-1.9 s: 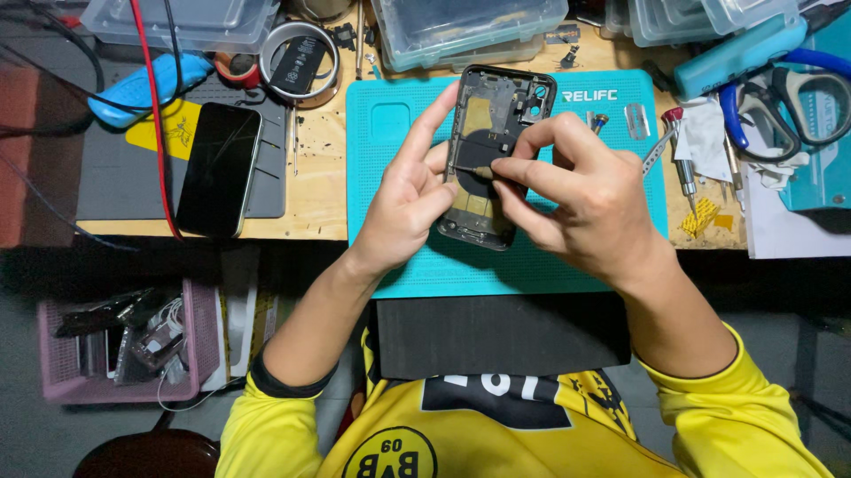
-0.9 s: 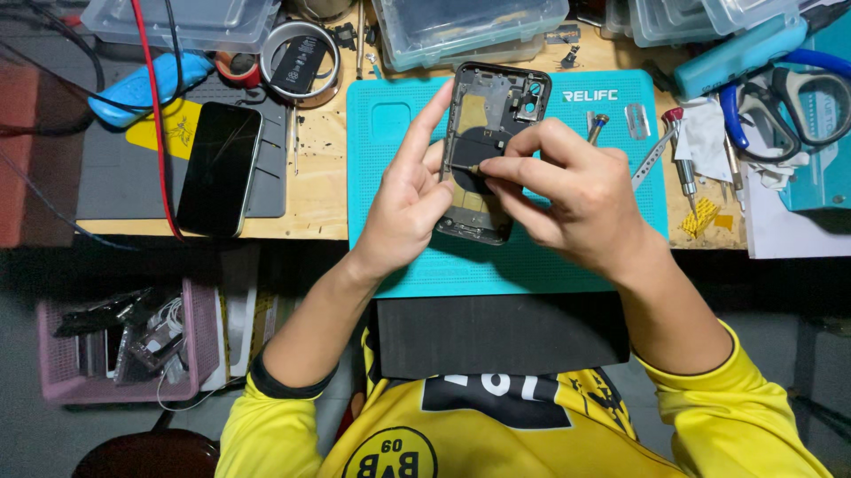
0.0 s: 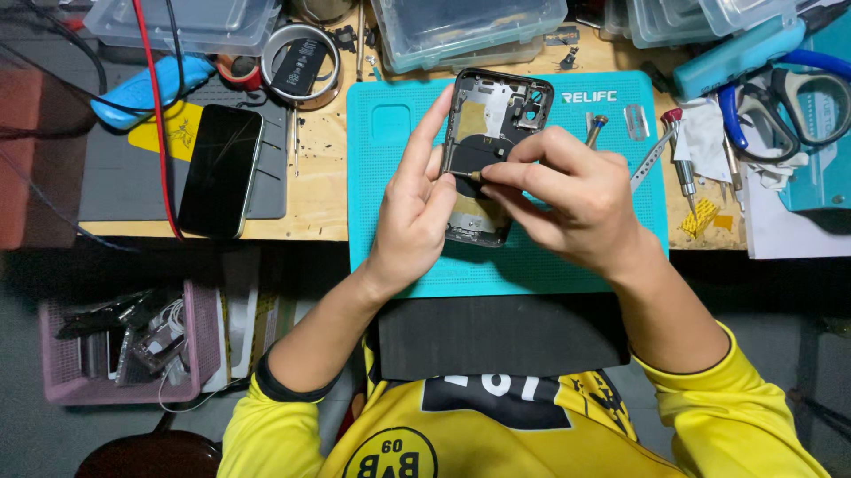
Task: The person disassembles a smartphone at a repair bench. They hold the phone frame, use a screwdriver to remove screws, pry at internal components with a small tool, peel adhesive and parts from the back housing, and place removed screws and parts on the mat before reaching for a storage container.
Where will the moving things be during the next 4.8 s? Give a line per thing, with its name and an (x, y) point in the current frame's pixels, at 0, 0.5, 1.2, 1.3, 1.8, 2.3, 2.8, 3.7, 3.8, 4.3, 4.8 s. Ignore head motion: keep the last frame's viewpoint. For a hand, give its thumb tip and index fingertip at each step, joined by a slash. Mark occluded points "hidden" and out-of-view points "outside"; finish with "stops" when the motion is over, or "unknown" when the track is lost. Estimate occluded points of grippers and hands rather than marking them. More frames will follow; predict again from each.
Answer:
left hand: (451, 179)/(442, 95) (453, 185)/(449, 92) (464, 201)/(445, 93) stops

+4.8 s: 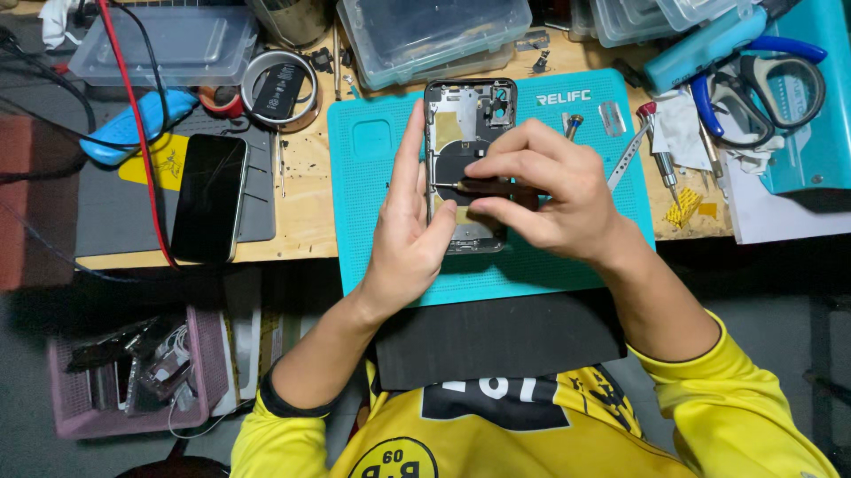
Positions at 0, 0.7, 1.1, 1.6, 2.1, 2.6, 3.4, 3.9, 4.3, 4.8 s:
smartphone back housing: (468, 166) (463, 168) (473, 168) (472, 168) (464, 160) (457, 163) (463, 165) (369, 130) (341, 116) (317, 111)
bronze precision screwdriver: (495, 189) (490, 189) (499, 187) (500, 187) (507, 188) (568, 131) (551, 149) (636, 108) (622, 109) (576, 138)
left hand: (454, 207)/(419, 103) (449, 209)/(415, 106) (460, 209)/(422, 105) (454, 205)/(425, 104) (452, 192)/(413, 98) (420, 165)/(430, 120) (429, 175)/(428, 127) (352, 157)/(336, 106) (332, 152)/(308, 99) (312, 156)/(281, 98)
right hand: (478, 200)/(480, 172) (475, 197)/(478, 175) (482, 182)/(489, 171) (480, 196)/(486, 182) (489, 192)/(486, 155) (574, 123)/(555, 136) (516, 166)/(522, 160) (616, 109)/(617, 100) (590, 116)/(610, 113) (563, 161)/(577, 132)

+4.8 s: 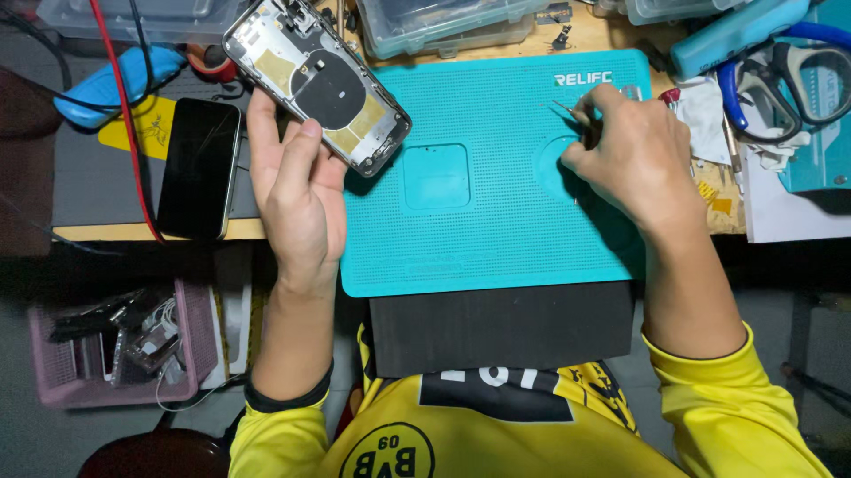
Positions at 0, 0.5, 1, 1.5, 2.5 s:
smartphone back housing: (316, 81) (403, 109) (467, 125) (489, 119) (555, 25)
bronze precision screwdriver: (588, 123) (601, 122) (553, 147) (570, 135) (590, 6)
left hand: (310, 130)/(277, 65) (385, 140)/(370, 76) (435, 157)/(424, 87) (474, 168)/(431, 84) (498, 189)/(504, 132)
right hand: (573, 148)/(589, 117) (562, 129)/(582, 115) (513, 158)/(525, 161) (538, 149)/(542, 141) (592, 15)/(600, 7)

